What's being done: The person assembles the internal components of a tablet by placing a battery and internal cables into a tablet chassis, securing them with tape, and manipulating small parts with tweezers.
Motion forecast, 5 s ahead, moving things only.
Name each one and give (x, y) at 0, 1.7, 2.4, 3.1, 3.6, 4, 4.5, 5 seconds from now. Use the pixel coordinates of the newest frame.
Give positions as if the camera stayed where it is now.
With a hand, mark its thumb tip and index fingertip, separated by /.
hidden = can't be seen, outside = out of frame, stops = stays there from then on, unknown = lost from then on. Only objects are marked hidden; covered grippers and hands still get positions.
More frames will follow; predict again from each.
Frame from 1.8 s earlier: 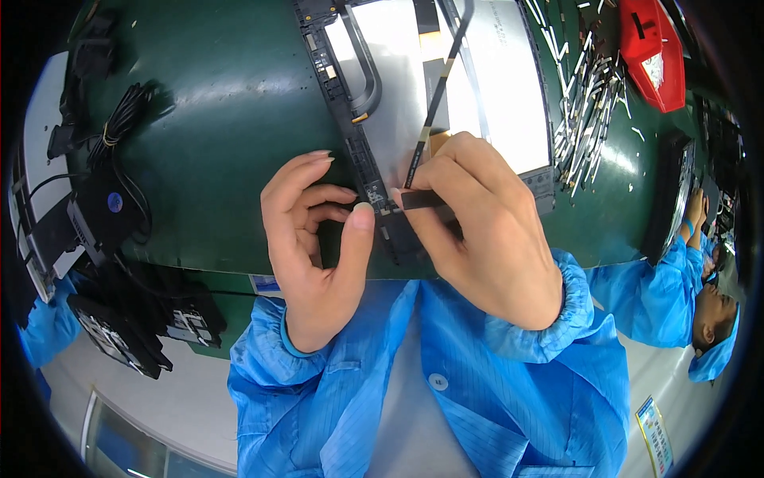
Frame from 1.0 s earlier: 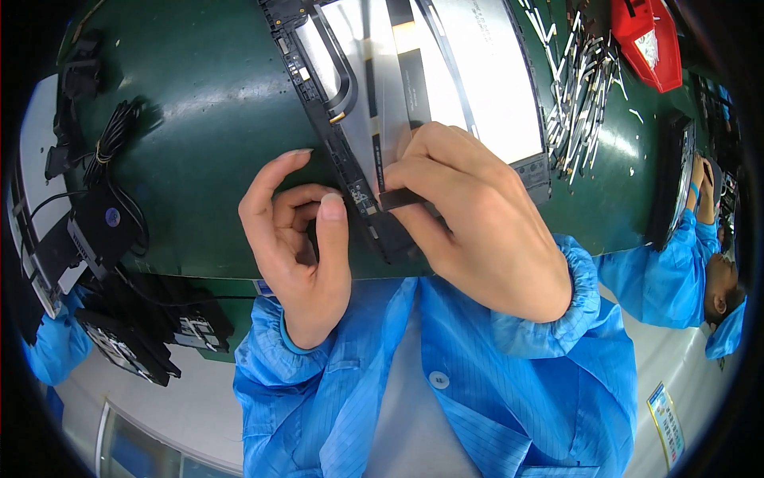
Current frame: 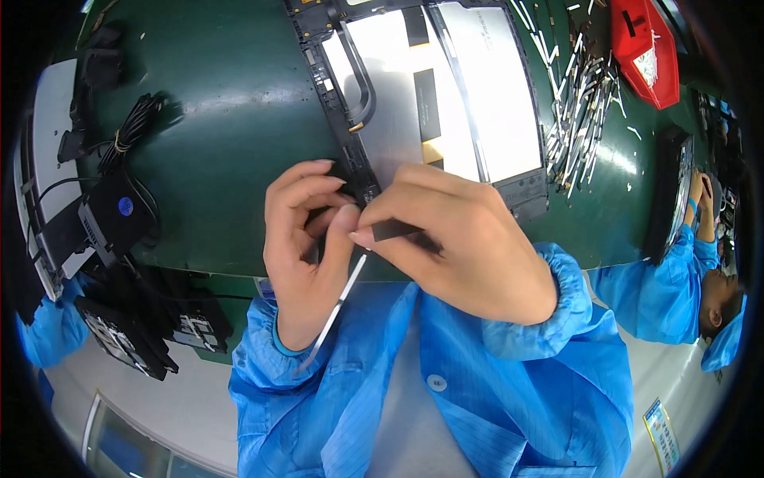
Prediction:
thin black flex cable: (339, 305) (365, 157) (366, 141) (400, 116) (400, 113) (401, 114) (398, 109) (398, 102)
flat black pry tool: (393, 229) hidden (404, 215) (401, 218) (400, 216) (452, 214) hidden hidden
left hand: (351, 215)/(335, 182) (380, 158)/(376, 138) (373, 143)/(368, 127) (390, 117)/(386, 111) (397, 116)/(391, 106) (393, 121)/(392, 98) (383, 218)/(368, 136) (389, 101)/(386, 56)
right hand: (379, 245)/(373, 215) (511, 201)/(501, 171) (434, 227)/(416, 198) (435, 233)/(418, 200) (436, 228)/(417, 197) (431, 233)/(417, 205) (430, 228)/(419, 205) (436, 242)/(433, 202)

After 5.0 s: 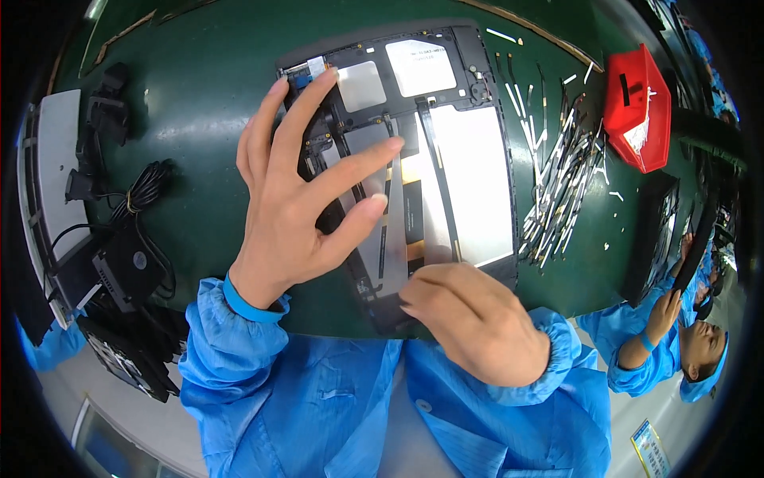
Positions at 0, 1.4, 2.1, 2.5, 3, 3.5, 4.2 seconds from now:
black tablet chassis with silver panels: (409, 165) outside hidden hidden hidden hidden hidden
thin black flex cable: (387, 203) outside hidden hidden hidden hidden hidden
flat black pry tool: hidden (509, 253) hidden hidden (622, 332) (644, 284) hidden
stack of tablet chassis: (651, 243) (651, 243) (651, 243) (651, 243) (651, 243) (638, 229) (649, 252)
left hand: (378, 206)/(379, 151) (155, 43)/outside outside outside (339, 18)/outside (598, 303)/(614, 268) (643, 286)/(639, 233)
right hand: (413, 320)/(412, 290) (499, 239)/(500, 210) (371, 219)/(375, 204) (389, 271)/(383, 237) (634, 330)/(635, 312) (650, 279)/(642, 267) (657, 265)/(646, 249)

